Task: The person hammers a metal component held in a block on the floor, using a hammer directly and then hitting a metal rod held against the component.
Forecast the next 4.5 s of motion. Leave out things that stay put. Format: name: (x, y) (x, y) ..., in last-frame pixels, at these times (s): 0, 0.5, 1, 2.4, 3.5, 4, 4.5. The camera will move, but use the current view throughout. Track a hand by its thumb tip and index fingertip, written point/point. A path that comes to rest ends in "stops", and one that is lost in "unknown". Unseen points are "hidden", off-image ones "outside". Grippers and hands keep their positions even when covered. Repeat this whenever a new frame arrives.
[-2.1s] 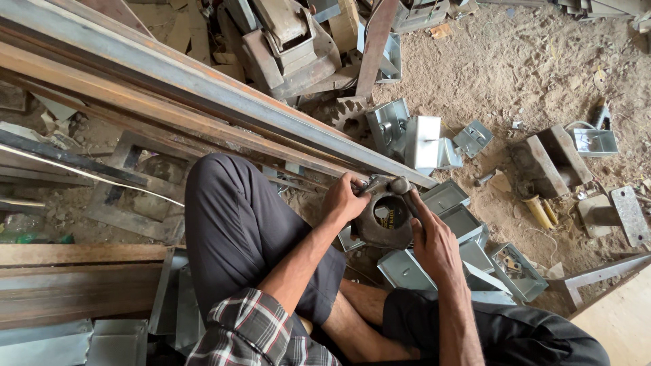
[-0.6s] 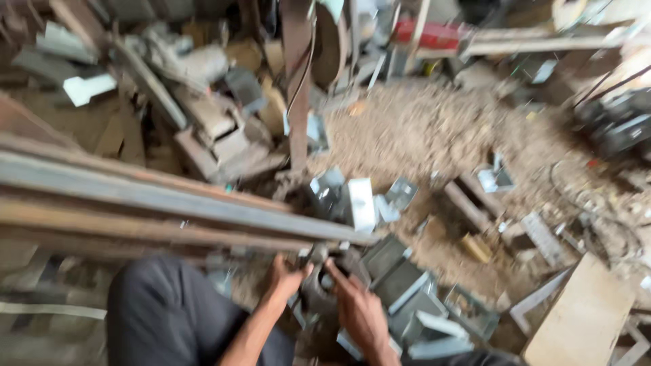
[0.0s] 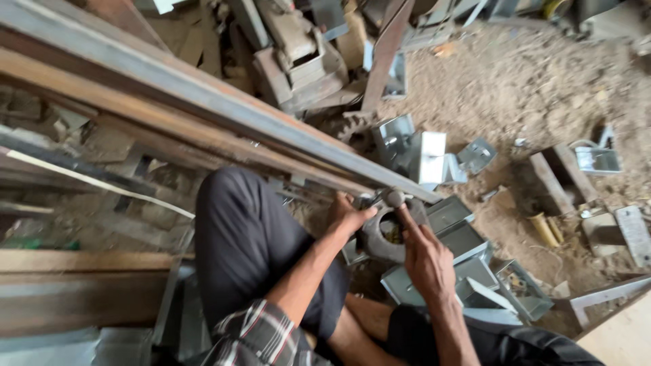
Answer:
ball-peen hammer: (398, 204) (407, 197) stops
left hand: (373, 212)/(347, 191) (374, 203)/(365, 199) (373, 194)/(372, 191) (381, 197)/(373, 188) (376, 201)/(369, 199) stops
right hand: (405, 236)/(400, 204) (413, 229)/(411, 199) (411, 229)/(411, 198) (411, 228)/(413, 197) (412, 227)/(414, 198) (413, 226)/(414, 198) (415, 223)/(419, 195)

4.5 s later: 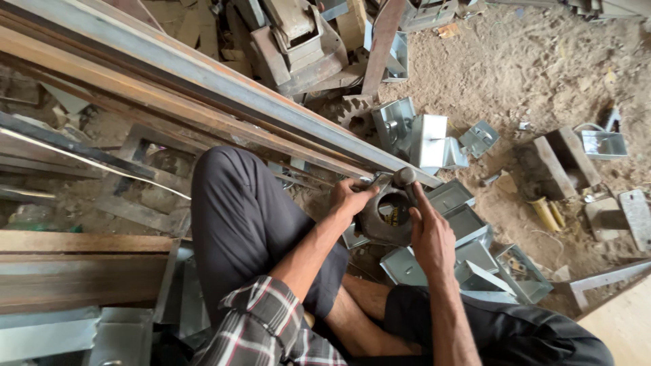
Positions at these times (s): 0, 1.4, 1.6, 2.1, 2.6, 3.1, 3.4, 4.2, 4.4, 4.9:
left hand: (375, 189)/(366, 188) (375, 187)/(352, 179) (371, 187)/(352, 183) (380, 189)/(370, 181) (379, 189)/(370, 181) (379, 190)/(370, 181) (378, 190)/(370, 181) (378, 191)/(372, 180) stops
right hand: (413, 210)/(418, 181) (406, 203)/(406, 177) (407, 204)/(406, 175) (409, 208)/(412, 180) stops

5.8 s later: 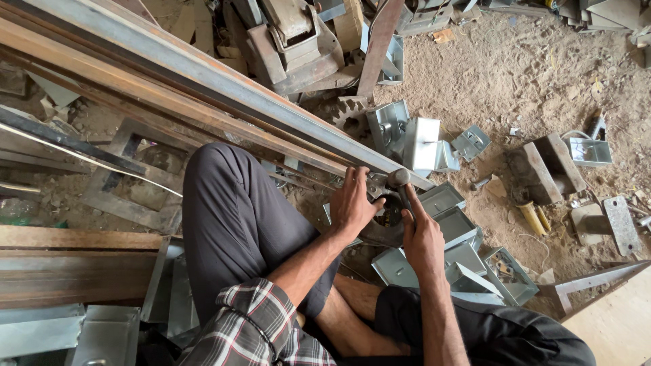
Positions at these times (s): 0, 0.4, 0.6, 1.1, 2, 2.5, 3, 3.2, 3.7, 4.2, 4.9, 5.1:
left hand: (384, 200)/(366, 174) (380, 197)/(365, 178) (382, 198)/(365, 177) (374, 187)/(364, 178) stops

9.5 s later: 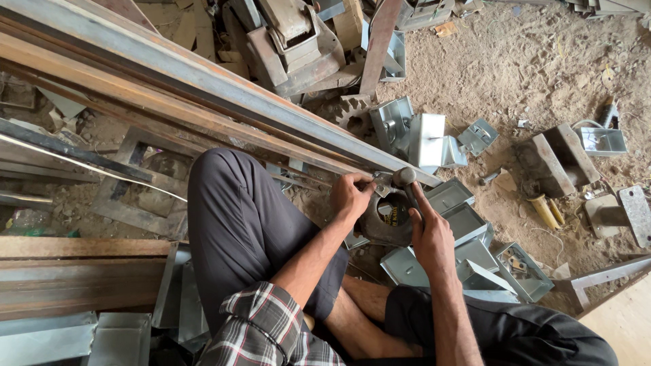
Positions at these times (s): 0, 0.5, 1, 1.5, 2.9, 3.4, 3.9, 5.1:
right hand: (411, 210)/(416, 181) (412, 210)/(416, 181) (412, 210)/(416, 182) (412, 210)/(417, 181) (412, 210)/(416, 181) (413, 209)/(417, 181) (414, 203)/(416, 177) (403, 206)/(400, 179)

